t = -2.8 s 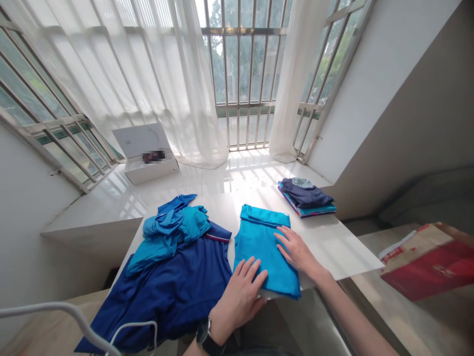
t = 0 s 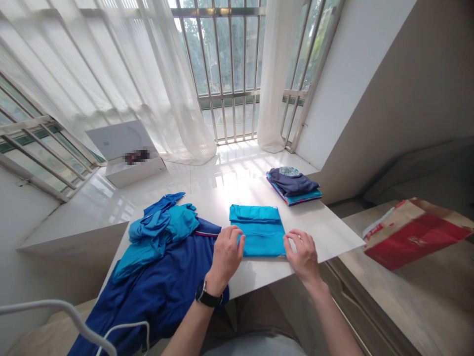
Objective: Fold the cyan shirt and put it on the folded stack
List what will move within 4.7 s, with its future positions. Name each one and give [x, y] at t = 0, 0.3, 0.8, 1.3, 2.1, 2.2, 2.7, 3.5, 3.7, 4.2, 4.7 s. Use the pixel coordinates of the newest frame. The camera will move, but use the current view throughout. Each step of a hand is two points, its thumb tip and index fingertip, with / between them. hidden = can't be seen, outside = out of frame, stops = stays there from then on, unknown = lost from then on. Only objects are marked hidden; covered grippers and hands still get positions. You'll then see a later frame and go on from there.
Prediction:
cyan shirt with white logos: [257, 231] [256, 228] [261, 235] [260, 233] [261, 240] [262, 243] [262, 244] [261, 239] stops
left hand: [243, 237]/[245, 235] [276, 270]/[268, 244] [254, 238]/[252, 230] [246, 237]/[249, 221] [249, 248]/[248, 237] [249, 250]/[247, 241] [247, 250]/[244, 248] [242, 237]/[240, 236] [241, 236]/[239, 236] [239, 240]/[238, 234] [254, 245]/[258, 239]
right hand: [285, 238]/[283, 236] [282, 242]/[278, 241] [241, 292]/[241, 278] [264, 256]/[263, 253] [275, 250]/[280, 246] [277, 255]/[282, 253] [277, 257]/[278, 255] [275, 239]/[281, 242] stops

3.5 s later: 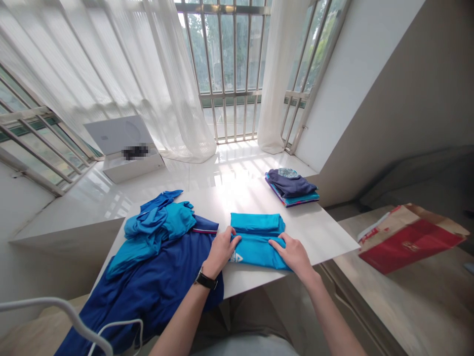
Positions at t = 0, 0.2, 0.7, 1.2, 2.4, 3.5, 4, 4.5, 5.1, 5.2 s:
cyan shirt with white logos: [258, 239] [259, 239] [258, 239] [261, 239] [258, 238] [266, 241] stops
left hand: [239, 236]/[236, 236] [238, 235]/[236, 235] [236, 240]/[235, 233] [250, 245]/[255, 239] [250, 261]/[246, 241] [244, 255]/[247, 252] [251, 258]/[254, 256] [245, 254]/[251, 251] [250, 258]/[255, 254] [250, 258]/[255, 255]
right hand: [271, 239]/[277, 243] [271, 239]/[278, 242] [271, 239]/[280, 242] [271, 239]/[279, 242] [259, 259]/[265, 237] [259, 261]/[255, 255] [260, 259]/[260, 256] [257, 262]/[254, 259] [263, 260]/[257, 261] [264, 260]/[258, 260]

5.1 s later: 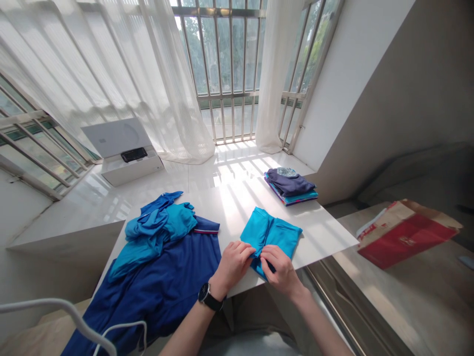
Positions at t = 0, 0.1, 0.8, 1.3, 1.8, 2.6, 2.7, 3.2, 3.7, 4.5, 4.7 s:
cyan shirt with white logos: [269, 239] [269, 240] [268, 245] [270, 245] [261, 238] [260, 237] [260, 236] [259, 237] [259, 237] [260, 237] [257, 236]
left hand: [252, 257]/[256, 253] [252, 257]/[257, 254] [268, 263]/[259, 258] [264, 263]/[263, 258] [240, 237]/[244, 238] [244, 223]/[243, 217] [244, 222]/[244, 219] [244, 224]/[244, 225] [241, 231]/[241, 232] [247, 229]/[250, 231] [248, 230]/[251, 232]
right hand: [264, 258]/[259, 259] [265, 258]/[260, 259] [266, 217]/[269, 221] [270, 219]/[273, 224] [278, 225]/[277, 224] [277, 226]/[277, 231] [277, 226]/[277, 231] [277, 227]/[277, 231] [277, 227]/[278, 232] [277, 228]/[277, 231] [263, 228]/[262, 228]

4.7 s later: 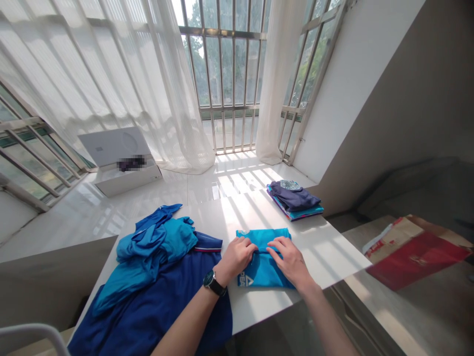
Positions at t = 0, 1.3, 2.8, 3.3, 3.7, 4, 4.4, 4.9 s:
cyan shirt with white logos: [264, 257] [264, 258] [266, 258] [267, 258] [264, 262] [267, 261] [258, 251] [270, 277]
left hand: [254, 250]/[257, 252] [256, 257]/[253, 259] [262, 256]/[262, 258] [261, 253]/[259, 258] [258, 259]/[261, 260] [259, 260]/[263, 262] [280, 270]/[280, 254] [286, 303]/[293, 288]
right hand: [271, 248]/[269, 247] [268, 255]/[265, 260] [278, 255]/[273, 255] [282, 253]/[279, 254] [278, 251]/[275, 251] [279, 253]/[275, 253] [281, 255]/[276, 257] [327, 304]/[320, 296]

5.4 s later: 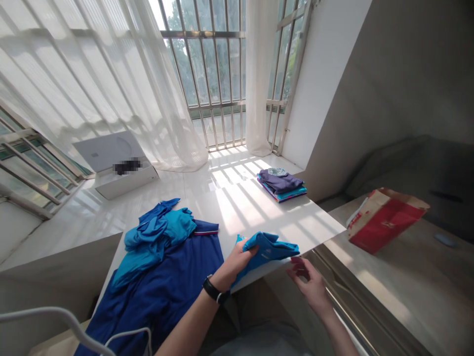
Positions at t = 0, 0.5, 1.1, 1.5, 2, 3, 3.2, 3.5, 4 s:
cyan shirt with white logos: [263, 250] [251, 253] [248, 242] [249, 242] [271, 184] [276, 177] [277, 182] stops
left hand: [260, 248]/[265, 245] [240, 229]/[255, 235] [236, 222]/[249, 226] [236, 225]/[243, 227] [263, 180]/[264, 173] [250, 198]/[240, 192] [217, 234]/[205, 222] [194, 268]/[187, 253] [199, 271]/[188, 256]
right hand: [288, 269]/[291, 259] [273, 235]/[265, 226] [263, 224]/[253, 224] [268, 230]/[256, 232] [289, 181]/[284, 175] [278, 182]/[292, 174] [276, 187]/[291, 181] stops

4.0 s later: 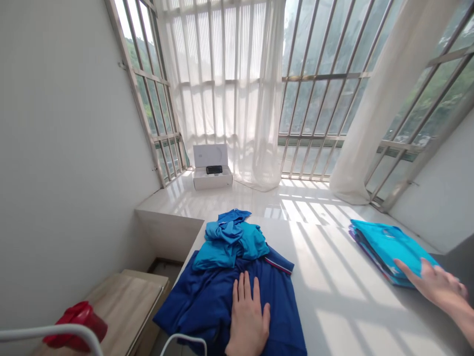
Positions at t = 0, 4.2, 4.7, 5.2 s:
blue garment with white print: [230, 225] [325, 302] [329, 316] [326, 309]
left hand: [267, 305]/[257, 278] [294, 290]/[295, 298] [341, 341]/[320, 296] [307, 299]/[311, 298]

